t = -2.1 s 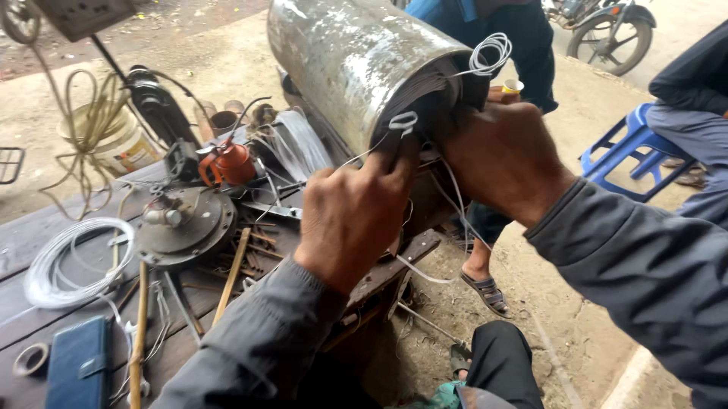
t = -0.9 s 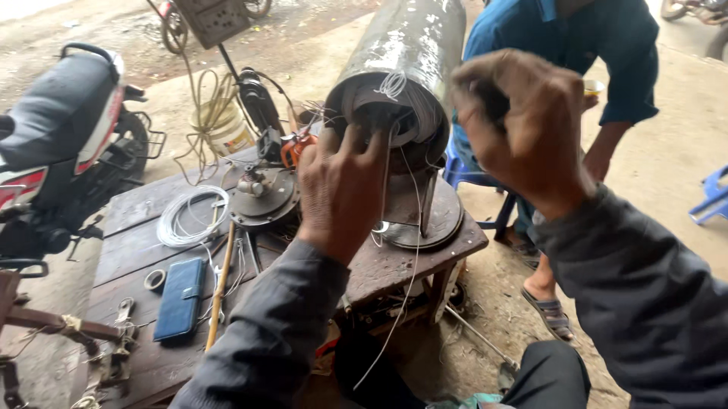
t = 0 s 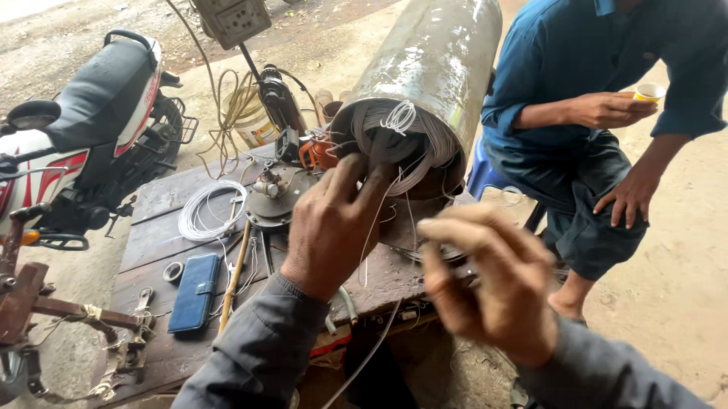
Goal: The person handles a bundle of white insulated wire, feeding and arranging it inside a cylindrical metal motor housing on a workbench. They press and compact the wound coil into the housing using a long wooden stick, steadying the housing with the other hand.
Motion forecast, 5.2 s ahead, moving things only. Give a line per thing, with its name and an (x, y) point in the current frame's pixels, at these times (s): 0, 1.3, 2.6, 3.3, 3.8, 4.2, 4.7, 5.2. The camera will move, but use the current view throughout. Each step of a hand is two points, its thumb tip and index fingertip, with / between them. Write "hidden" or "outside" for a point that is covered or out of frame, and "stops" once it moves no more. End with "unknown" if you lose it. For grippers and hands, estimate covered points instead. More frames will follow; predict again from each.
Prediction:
cylindrical metal motor housing: (427, 77) (394, 72) (404, 85) (399, 86) (401, 86) (405, 82) stops
left hand: (373, 196)/(385, 161) (394, 207)/(380, 166) (408, 189)/(373, 130) (398, 190)/(355, 110) (381, 167)/(371, 122) (415, 179)/(372, 138) (403, 194)/(404, 148) (397, 182)/(402, 148)
right hand: (431, 240)/(431, 216) (420, 202)/(405, 140) (404, 38)/(387, 17) (403, 34)/(390, 18) (414, 38)/(398, 17) (421, 36)/(397, 16) (415, 30)/(398, 18) (416, 31)/(399, 18)

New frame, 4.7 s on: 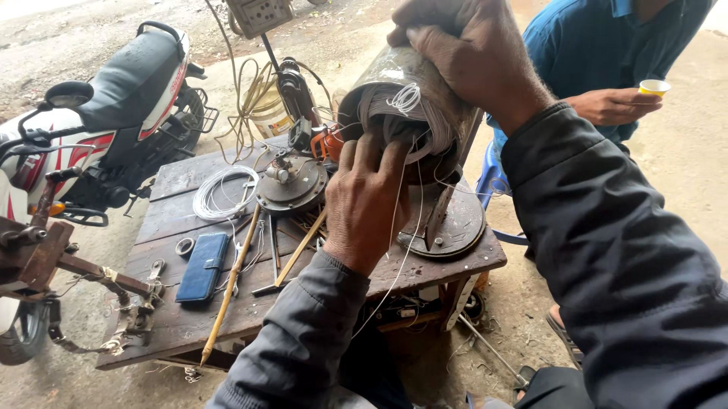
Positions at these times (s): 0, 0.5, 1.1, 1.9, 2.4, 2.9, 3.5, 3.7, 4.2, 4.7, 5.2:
left hand: (400, 182)/(402, 138) (395, 171)/(400, 138) (401, 151)/(379, 124) (401, 152)/(387, 119) (414, 159)/(375, 136) (398, 167)/(381, 122) (385, 145)/(383, 143) (389, 153)/(394, 115) (382, 152)/(394, 121) (399, 167)/(406, 124) (402, 175)/(399, 132)
right hand: (419, 30)/(405, 18) (420, 30)/(406, 18) (422, 29)/(408, 16) (426, 29)/(410, 18) (427, 27)/(411, 28) (421, 30)/(407, 26) (418, 44)/(415, 35) (427, 33)/(413, 15) stops

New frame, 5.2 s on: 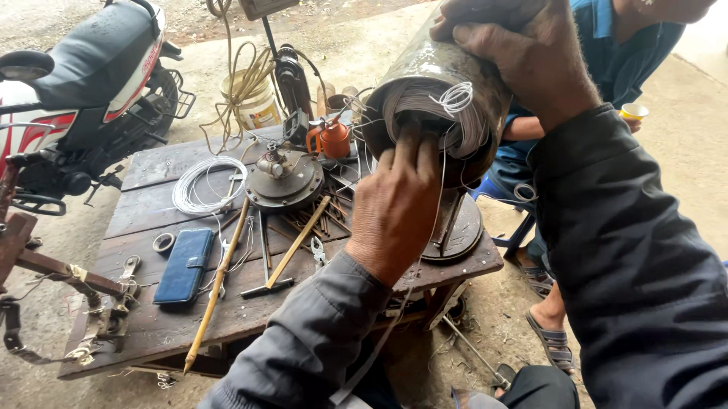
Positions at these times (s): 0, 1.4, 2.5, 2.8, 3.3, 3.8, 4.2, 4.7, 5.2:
cylindrical metal motor housing: (444, 66) (450, 69) (455, 60) (481, 73) (518, 77) (442, 46) (489, 67) (521, 75) (514, 71)
white insulated wire winding: (435, 111) (437, 124) (444, 107) (528, 116) (531, 107) (515, 115) (522, 122) (511, 119) (495, 123)
left hand: (421, 178)/(422, 134) (408, 165)/(423, 141) (435, 179)/(442, 131) (474, 214)/(479, 196) (482, 80)/(477, 73) (600, 76)/(632, 44) (570, 85)/(571, 71) (539, 78)/(561, 67) (536, 92)/(554, 69)
right hand: (466, 33)/(450, 14) (482, 47)/(458, 27) (474, 131)/(469, 54) (557, 110)/(573, 54) (518, 171)/(521, 138) (495, 189)/(505, 154) (511, 186)/(520, 153) (495, 176)/(493, 138) (468, 186)/(464, 142)

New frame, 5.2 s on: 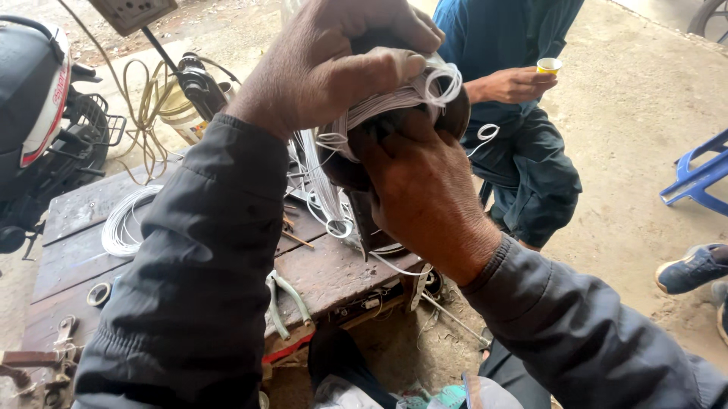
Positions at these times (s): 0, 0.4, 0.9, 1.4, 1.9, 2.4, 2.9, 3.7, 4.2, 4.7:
cylindrical metal motor housing: (375, 51) (377, 50) (375, 46) (352, 27) (329, 9) (348, 40) (352, 45) (344, 37) (325, 40) (355, 52)
white insulated wire winding: (384, 108) (395, 110) (403, 106) (424, 103) (385, 101) (386, 100) (391, 100) (385, 112) (405, 108) (386, 106)
right hand: (375, 178)/(356, 134) (385, 185)/(361, 143) (375, 180)/(362, 139) (377, 179)/(382, 161) (385, 167)/(354, 143) (368, 172)/(344, 144) (379, 152)/(364, 115) (417, 172)/(400, 146) (429, 163)/(411, 120) (469, 169)/(475, 144)

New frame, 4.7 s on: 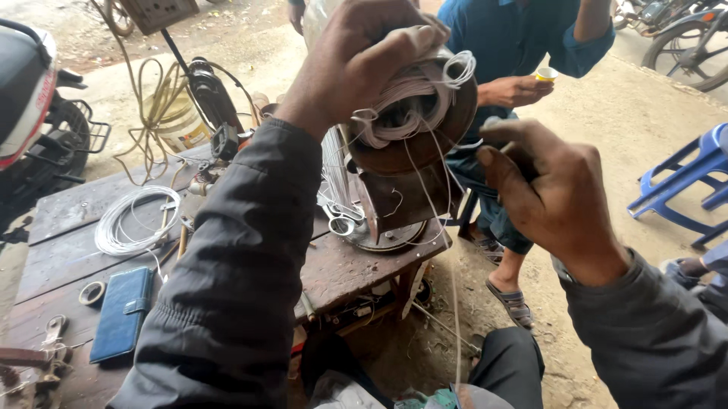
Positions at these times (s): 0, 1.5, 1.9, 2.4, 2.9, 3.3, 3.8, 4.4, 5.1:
cylindrical metal motor housing: (381, 57) (393, 58) (393, 58) (392, 54) (370, 65) (369, 58) (369, 56) (368, 62) (378, 81)
white insulated wire winding: (409, 102) (409, 102) (409, 102) (409, 102) (409, 102) (409, 102) (374, 86) (371, 85) (378, 81)
rusty metal swivel stand: (398, 202) (398, 202) (398, 202) (383, 151) (382, 171) (381, 178) (409, 221) stops
left hand: (419, 35)/(431, 35) (269, 320)/(293, 307) (215, 217)/(222, 205) (271, 135)/(268, 123) (340, 215)/(338, 190) (427, 222)/(420, 196) (411, 161)/(380, 116) (418, 159)/(388, 121) (404, 149)/(384, 116)
right hand: (482, 157)/(486, 136) (518, 127)/(523, 125) (614, 202)/(621, 184) (588, 301)/(589, 302) (520, 314)/(519, 308) (504, 281)/(501, 262) (476, 283)/(467, 257) (467, 270)/(459, 242) (429, 122)/(427, 110)

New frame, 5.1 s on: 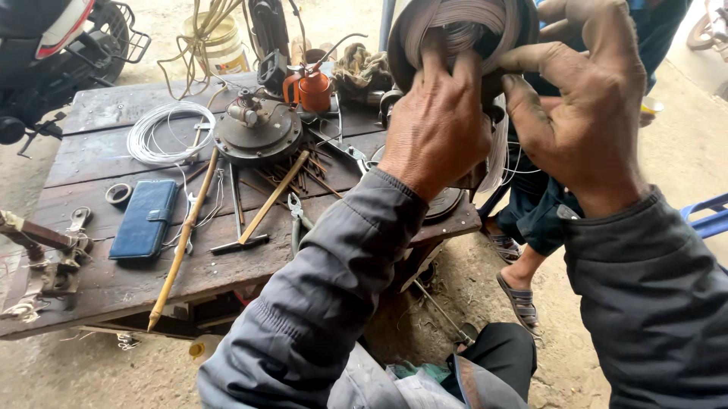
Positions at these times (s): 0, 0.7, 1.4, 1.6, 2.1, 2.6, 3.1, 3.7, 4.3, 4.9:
cylindrical metal motor housing: (464, 28) (455, 37) (458, 33) (460, 27) (456, 35) outside (456, 1) (458, 3) (461, 12) (486, 33)
white insulated wire winding: (464, 28) (443, 36) (432, 31) (430, 31) (433, 33) (433, 31) (444, 23) (448, 18) (471, 20) (495, 24)
left hand: (467, 113)/(457, 71) (472, 96)/(470, 50) (468, 98)/(467, 39) (473, 94)/(471, 51) (463, 99)/(464, 52) (472, 93)/(463, 64) (480, 97)/(470, 57) (484, 91)/(471, 78) (476, 77)/(446, 26) (457, 97)/(467, 56)
right hand: (514, 83)/(515, 69) (512, 55)/(508, 37) (517, 55)/(517, 52) (516, 56)/(516, 51) (515, 51)/(517, 49) (505, 41)/(507, 43) (510, 40)/(513, 32) (512, 38)/(516, 31) (530, 29)/(525, 27) (565, 32)/(577, 32)

